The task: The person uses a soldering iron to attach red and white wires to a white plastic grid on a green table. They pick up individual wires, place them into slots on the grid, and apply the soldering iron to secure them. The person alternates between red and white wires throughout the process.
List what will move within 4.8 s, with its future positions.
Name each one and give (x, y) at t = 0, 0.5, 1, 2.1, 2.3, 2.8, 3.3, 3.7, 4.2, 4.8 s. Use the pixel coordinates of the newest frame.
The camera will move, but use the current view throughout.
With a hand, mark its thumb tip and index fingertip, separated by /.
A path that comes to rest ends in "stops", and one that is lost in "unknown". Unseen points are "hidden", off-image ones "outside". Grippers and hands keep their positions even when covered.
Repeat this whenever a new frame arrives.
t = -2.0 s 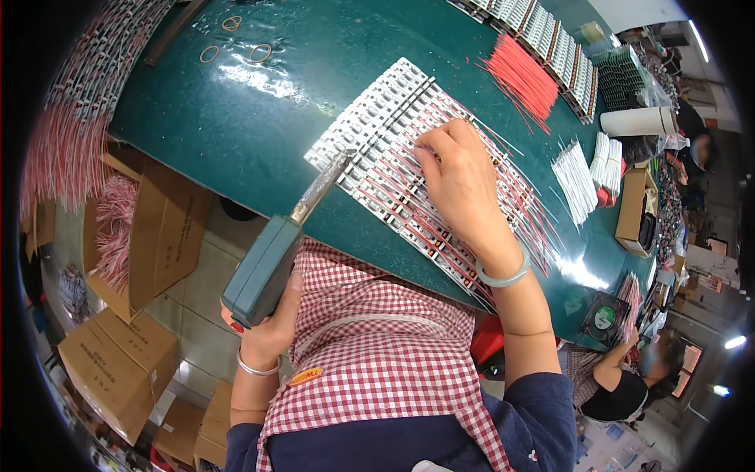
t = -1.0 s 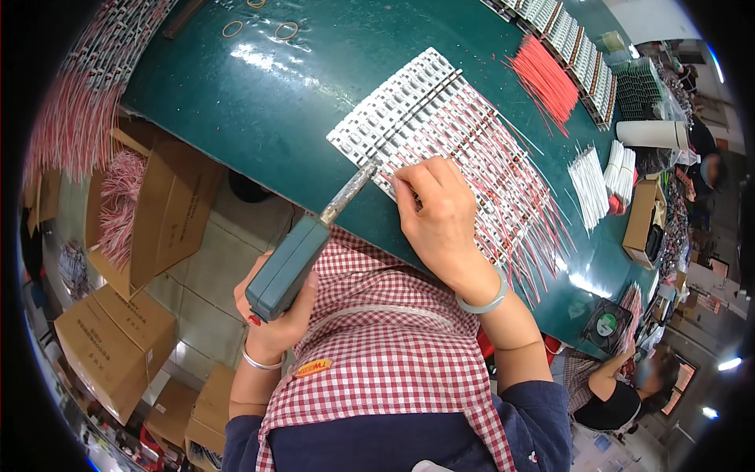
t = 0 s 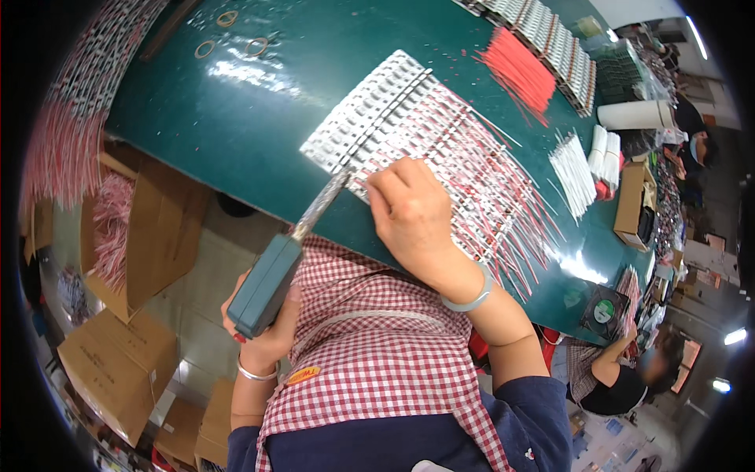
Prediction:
teal soldering gun: (271, 275) (257, 266) (253, 266) (277, 275) (279, 274) (273, 278) (246, 269) (224, 271) (215, 280) (184, 312)
white grid panel with red and white wires: (415, 151) (415, 151) (415, 151) (415, 151) (415, 151) (415, 151) (415, 151) (428, 162) (428, 169) hidden
left hand: (292, 292)/(279, 274) (278, 283)/(263, 262) (279, 284)/(262, 264) (294, 294)/(283, 281) (295, 291)/(285, 279) (291, 295)/(282, 280) (273, 286)/(261, 266) (259, 283)/(237, 261) (245, 287)/(230, 276) (202, 305)/(192, 301)
right hand: (375, 186)/(380, 188) (464, 107)/(465, 102) (450, 100)/(449, 98) (371, 193)/(377, 193) (370, 193)/(377, 191) (372, 191)/(376, 191) (407, 171)/(414, 156) (473, 132)/(487, 112) (478, 144)/(484, 134) unknown

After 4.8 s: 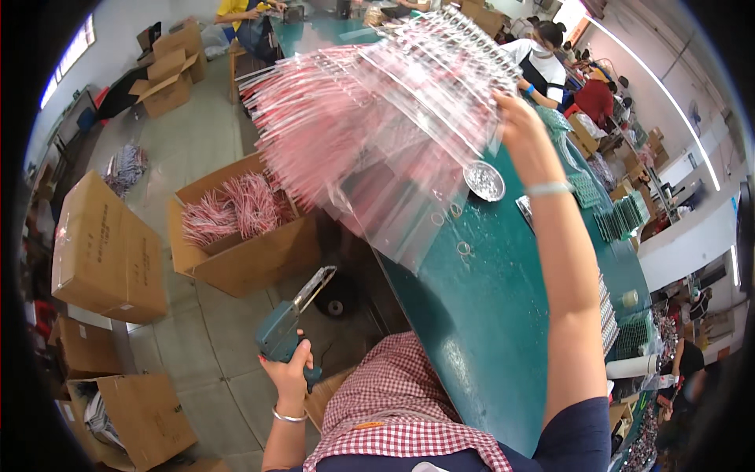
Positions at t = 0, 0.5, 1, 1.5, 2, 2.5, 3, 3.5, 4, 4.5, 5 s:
teal soldering gun: (282, 328) (295, 324) (302, 322) (319, 304) (349, 299) (374, 296) (405, 284) (406, 266) (423, 259) (397, 245) (497, 357)
white grid panel with red and white wires: (425, 88) (390, 73) (397, 73) (404, 69) stops
white grid panel: (525, 210) (525, 210) (525, 210) (565, 222) (581, 225) (504, 349) (489, 335) (488, 328) stops
small bunch of red wires: hidden hidden hidden hidden hidden hidden hidden hidden (583, 329) (560, 364) (548, 392)
left hand: (305, 339)/(296, 328) (319, 337)/(307, 326) (322, 334)/(311, 321) (338, 321)/(326, 304) (369, 321)/(358, 299) (385, 311)/(392, 307) (416, 299)/(418, 290) (416, 283)/(413, 273) (433, 278)/(427, 261) (438, 196)/(430, 163) (502, 382)/(499, 358)
right hand: (489, 89)/(482, 82) (428, 76)/(457, 101) (428, 64)/(461, 94) (553, 262)/(568, 247) (580, 262)/(580, 245) (479, 392)/(499, 370) (451, 373)/(471, 345) (570, 325)/(571, 323) (582, 321)/(584, 318) (546, 378)/(546, 371) (540, 382)/(546, 375)

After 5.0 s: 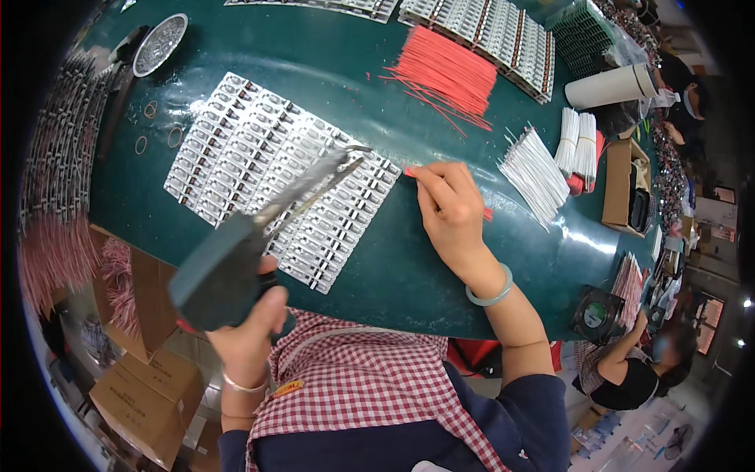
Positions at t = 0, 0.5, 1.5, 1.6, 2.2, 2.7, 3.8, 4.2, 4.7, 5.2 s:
teal soldering gun: (225, 267) (321, 253) (309, 264) (309, 264) (324, 251) (326, 251) (316, 264) (320, 263) (307, 271) (308, 277)
small bunch of red wires: (448, 194) (448, 204) (446, 204) (446, 205) (446, 202) (446, 202) (438, 206) (438, 207) (438, 207) (433, 214)
left hand: (268, 289)/(248, 251) (341, 272)/(331, 260) (331, 279)/(321, 263) (332, 279)/(321, 263) (340, 270)/(334, 257) (341, 267)/(335, 254) (333, 281)/(326, 267) (334, 280)/(328, 267) (331, 286)/(319, 267) (329, 290)/(321, 276)
right hand: (422, 184)/(418, 170) (419, 198)/(417, 178) (418, 192)/(413, 177) (418, 192)/(413, 177) (420, 193)/(416, 178) (418, 193)/(415, 179) (408, 204)/(406, 187) (408, 202)/(406, 186) (408, 201)/(407, 187) (403, 209)/(401, 195)

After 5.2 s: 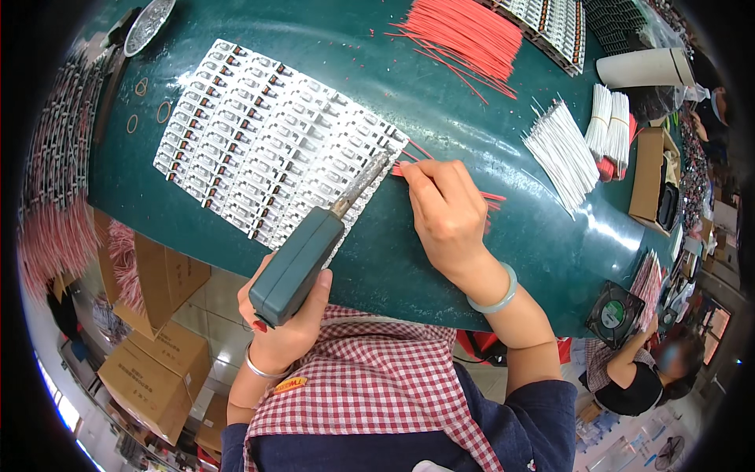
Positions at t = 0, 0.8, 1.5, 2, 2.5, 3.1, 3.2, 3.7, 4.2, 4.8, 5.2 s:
teal soldering gun: (302, 258) (294, 269) (304, 270) (297, 278) (294, 281) (300, 282) (293, 287) (291, 291) (296, 293) (293, 293) (285, 300)
small bunch of red wires: (448, 190) (447, 191) (441, 199) (441, 199) (435, 206) (433, 206) (433, 207) (427, 217) stops
left hand: (325, 273)/(317, 258) (318, 281)/(306, 260) (321, 284)/(312, 272) (316, 291)/(307, 275) (313, 294)/(303, 279) (314, 296)/(305, 285) (312, 298)/(302, 284) (309, 305)/(298, 288) (310, 304)/(300, 291) (308, 304)/(299, 295) (305, 310)/(297, 298)
right hand: (414, 183)/(412, 168) (411, 183)/(410, 168) (407, 196)/(404, 177) (406, 193)/(405, 178) (401, 205)/(399, 184) (399, 207)/(396, 186) (399, 205)/(396, 186) (394, 213)/(390, 197) stops

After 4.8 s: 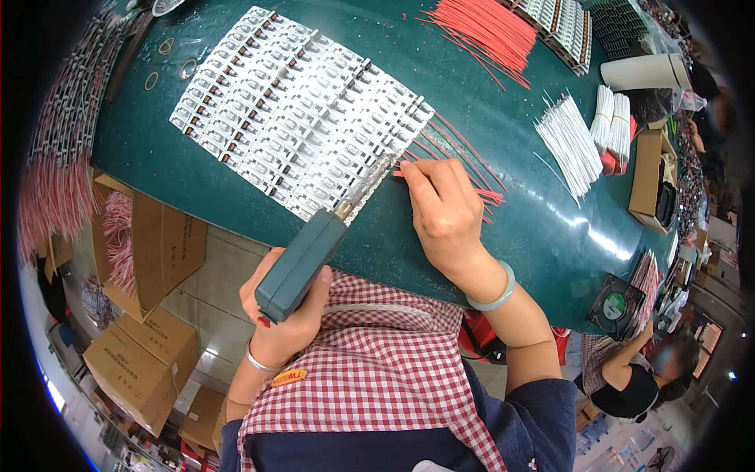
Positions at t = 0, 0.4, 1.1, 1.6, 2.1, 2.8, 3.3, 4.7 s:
teal soldering gun: (307, 258) (298, 265) (309, 264) (285, 272) (288, 272) (302, 272) (287, 279) (287, 288)
small bunch of red wires: (448, 185) (450, 186) (442, 196) (447, 196) (435, 208) (433, 210) (434, 211) (427, 219)
left hand: (322, 271)/(314, 260) (318, 277)/(311, 263) (321, 277)/(311, 270) (310, 286)/(297, 262) (308, 288)/(298, 267) (314, 286)/(305, 274) (310, 292)/(300, 271) (304, 302)/(295, 287)
right hand: (414, 183)/(412, 165) (415, 185)/(412, 168) (406, 190)/(405, 173) (415, 197)/(409, 170) (401, 201)/(396, 183) (401, 202)/(397, 182) (400, 199)/(398, 183) (393, 208)/(389, 193)

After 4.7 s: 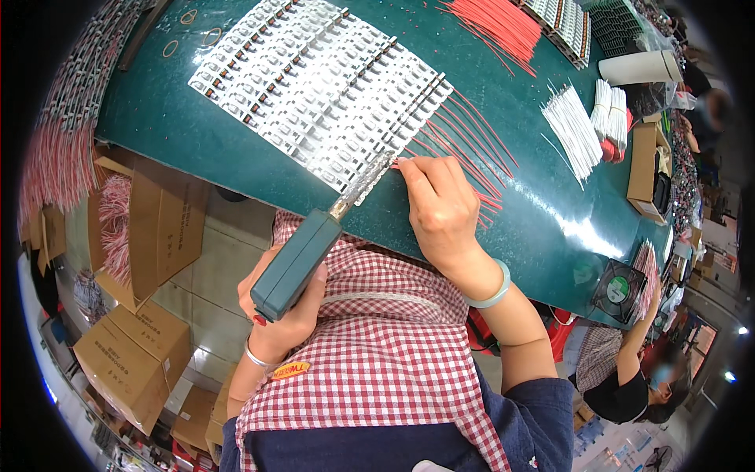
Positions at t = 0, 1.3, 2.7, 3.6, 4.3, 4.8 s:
teal soldering gun: (301, 257) (306, 259) (301, 268) (287, 279) (295, 280) (281, 286)
small bunch of red wires: (446, 188) (438, 193) (432, 203) (424, 211) (424, 215) (420, 217)
left hand: (318, 272)/(311, 255) (318, 273)/(309, 264) (314, 282)/(305, 271) (306, 291)/(296, 275) (311, 292)/(299, 279) (303, 297)/(291, 281)
right hand: (412, 178)/(409, 161) (406, 184)/(400, 171) (401, 191)/(394, 179) (394, 197)/(388, 189) (391, 204)/(385, 189) (388, 206)/(385, 190)

